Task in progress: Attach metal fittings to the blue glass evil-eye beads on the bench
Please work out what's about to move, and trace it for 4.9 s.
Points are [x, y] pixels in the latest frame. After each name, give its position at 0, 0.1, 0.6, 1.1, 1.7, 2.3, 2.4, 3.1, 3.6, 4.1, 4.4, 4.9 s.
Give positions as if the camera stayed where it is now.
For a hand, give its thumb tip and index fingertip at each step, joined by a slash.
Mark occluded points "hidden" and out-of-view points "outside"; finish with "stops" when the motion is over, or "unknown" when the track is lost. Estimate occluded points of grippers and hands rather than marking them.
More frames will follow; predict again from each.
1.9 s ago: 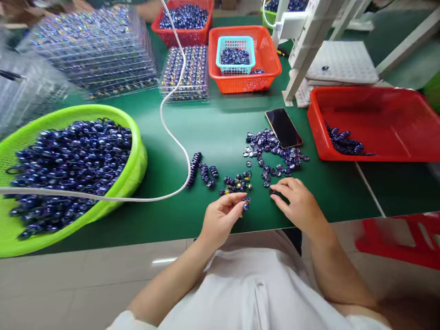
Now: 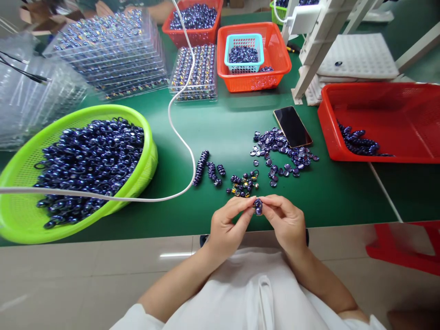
blue bead with metal fitting: [258, 210] [260, 211] [258, 220] [259, 210] [255, 222] [256, 220] [256, 220] [154, 190] hidden hidden hidden hidden
blue bead with gold fitting: hidden hidden hidden hidden hidden hidden hidden hidden [249, 203] [256, 211] stops
left hand: [254, 210]/[260, 200] [255, 212]/[261, 201] [255, 218]/[262, 210] [258, 217]/[261, 204] [256, 212]/[255, 215] [265, 229]/[265, 214] [264, 229]/[265, 214] [159, 191]/[149, 179] [204, 190]/[204, 180] [250, 212]/[257, 204] [255, 214]/[257, 209] [257, 233]/[259, 231]
right hand: [261, 207]/[260, 203] [261, 208]/[260, 202] [259, 213]/[254, 204] [265, 207]/[259, 202] [260, 217]/[253, 208] [259, 225]/[253, 221] [258, 225]/[253, 221] [265, 204]/[258, 193] [253, 205]/[249, 200] [259, 214]/[255, 212] [262, 216]/[257, 200] [257, 230]/[250, 226]

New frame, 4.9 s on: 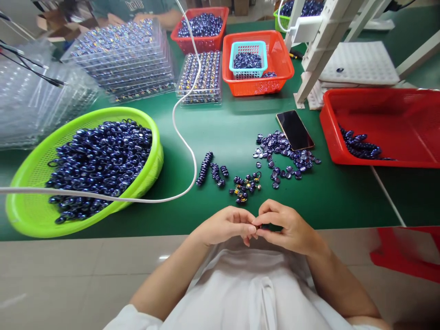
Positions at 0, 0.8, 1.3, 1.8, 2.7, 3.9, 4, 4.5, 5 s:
blue ring piece: hidden hidden hidden hidden [244, 208] [253, 214] stops
left hand: [260, 233]/[261, 232] [256, 220]/[257, 214] [252, 210]/[252, 212] [227, 192]/[226, 183] [242, 209]/[244, 202] [260, 223]/[255, 211] [260, 223]/[256, 212] [258, 223]/[258, 213] [254, 217]/[258, 210]
right hand: [260, 230]/[253, 226] [262, 217]/[259, 215] [261, 217]/[258, 210] [267, 211]/[266, 214] [260, 215]/[260, 219] [260, 214]/[260, 220] [259, 214]/[259, 220] stops

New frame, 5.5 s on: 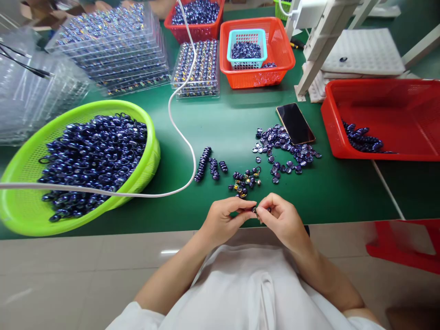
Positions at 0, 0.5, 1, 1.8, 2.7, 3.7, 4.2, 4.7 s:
blue bead with gold fitting: [257, 213] [258, 215] [255, 204] [257, 203] [260, 205] [257, 209] [254, 205] [248, 208]
blue ring piece: [254, 210] [255, 211] [251, 201] [254, 202] [256, 204] hidden hidden hidden
left hand: [254, 214]/[257, 207] [255, 214]/[260, 208] [252, 202]/[252, 198] [256, 206]/[258, 196] [255, 208]/[261, 202] [256, 212]/[263, 202] [249, 202]/[251, 198] [250, 205]/[251, 202]
right hand: [257, 208]/[261, 213] [256, 207]/[262, 212] [257, 207]/[255, 202] [261, 204]/[259, 204] [265, 203]/[264, 208] [258, 205]/[265, 209] [261, 204]/[259, 201] [260, 214]/[256, 210]

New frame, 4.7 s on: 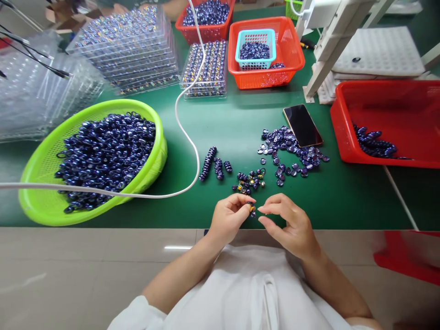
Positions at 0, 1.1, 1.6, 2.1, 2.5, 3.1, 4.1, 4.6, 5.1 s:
blue bead with gold fitting: [252, 210] [262, 213] [257, 216] [261, 217] [260, 216] [264, 216] [264, 208] [256, 202] [257, 205]
blue disc cap: hidden hidden hidden [281, 183] [281, 183] [281, 183] [280, 183] [266, 208] [263, 206]
left hand: [253, 207]/[255, 204] [260, 208]/[264, 206] [260, 208]/[262, 207] [262, 211]/[263, 207] [258, 212]/[264, 207] [258, 214]/[266, 208] [262, 206]/[264, 202] [257, 199]/[258, 194] [258, 202]/[258, 197]
right hand: [263, 216]/[260, 212] [267, 209]/[264, 209] [269, 221]/[258, 220] [270, 215]/[264, 211] [269, 214]/[263, 210] [269, 210]/[265, 212] [283, 187]/[279, 184] [272, 207]/[269, 210] [268, 208]/[264, 205]

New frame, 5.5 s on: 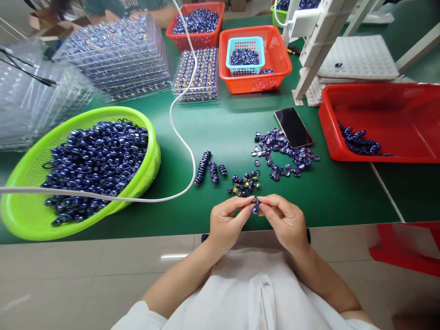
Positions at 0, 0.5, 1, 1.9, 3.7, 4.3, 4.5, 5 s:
blue bead with gold fitting: [256, 209] [260, 213] [256, 214] [256, 219] hidden hidden hidden hidden
blue disc cap: [256, 202] [257, 206] [259, 207] [262, 209] hidden hidden hidden hidden
blue bead with gold fitting: hidden hidden hidden hidden [256, 185] [257, 183] [259, 194] [258, 216]
left hand: [254, 206]/[256, 200] [255, 212]/[260, 206] [250, 211]/[259, 206] [257, 211]/[256, 214] unknown
right hand: [262, 206]/[257, 203] [260, 207]/[256, 202] [257, 207]/[252, 204] [261, 214]/[257, 206] [267, 190]/[260, 183] [262, 183]/[256, 182] [267, 197]/[262, 192] [269, 226]/[260, 205]

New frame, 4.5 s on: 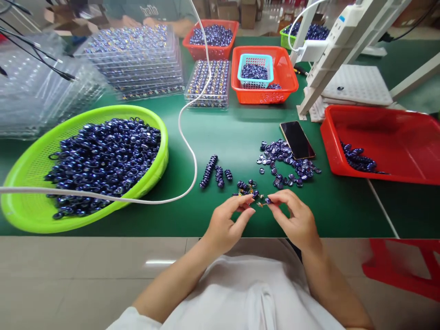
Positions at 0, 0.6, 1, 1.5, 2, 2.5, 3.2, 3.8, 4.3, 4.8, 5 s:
blue bead with gold fitting: [265, 201] [264, 223] [263, 216] [263, 221] [263, 221] [261, 220] [257, 231] [260, 223] [258, 216] [258, 219] [258, 219]
blue ring piece: hidden hidden hidden hidden hidden [219, 201] [251, 214] [253, 213] [257, 215] [256, 215] hidden
short stack of blue rings: [219, 177] [219, 177] [219, 177] [219, 177] [220, 177] [222, 186] stops
left hand: [252, 210]/[255, 198] [264, 220]/[263, 209] [264, 219]/[262, 206] [263, 223]/[258, 209] [223, 190]/[223, 182] [222, 201]/[224, 198] [253, 217]/[251, 206] [256, 217]/[256, 210] [259, 220]/[260, 210] [257, 219]/[262, 212] [256, 217]/[259, 210]
right hand: [272, 204]/[268, 200] [274, 233]/[268, 212] [268, 222]/[266, 218] [267, 223]/[264, 221] [270, 221]/[271, 223] [268, 220]/[267, 223] [264, 231]/[263, 234] [266, 221]/[265, 226] [263, 214]/[264, 221] [259, 213]/[263, 218] [258, 213]/[263, 218]

